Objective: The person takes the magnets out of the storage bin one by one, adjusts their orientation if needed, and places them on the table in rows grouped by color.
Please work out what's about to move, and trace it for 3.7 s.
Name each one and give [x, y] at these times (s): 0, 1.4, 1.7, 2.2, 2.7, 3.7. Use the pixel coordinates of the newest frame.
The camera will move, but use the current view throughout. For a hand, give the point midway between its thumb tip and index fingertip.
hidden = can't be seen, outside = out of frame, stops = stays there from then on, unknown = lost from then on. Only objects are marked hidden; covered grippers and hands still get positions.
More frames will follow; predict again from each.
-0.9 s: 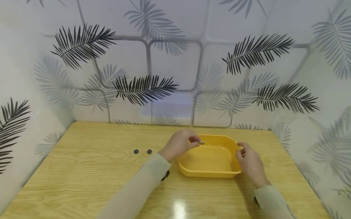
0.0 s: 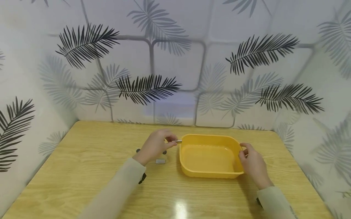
gray rectangular magnet: [177, 141] [139, 158] stops
left hand: [178, 141] [143, 156] stops

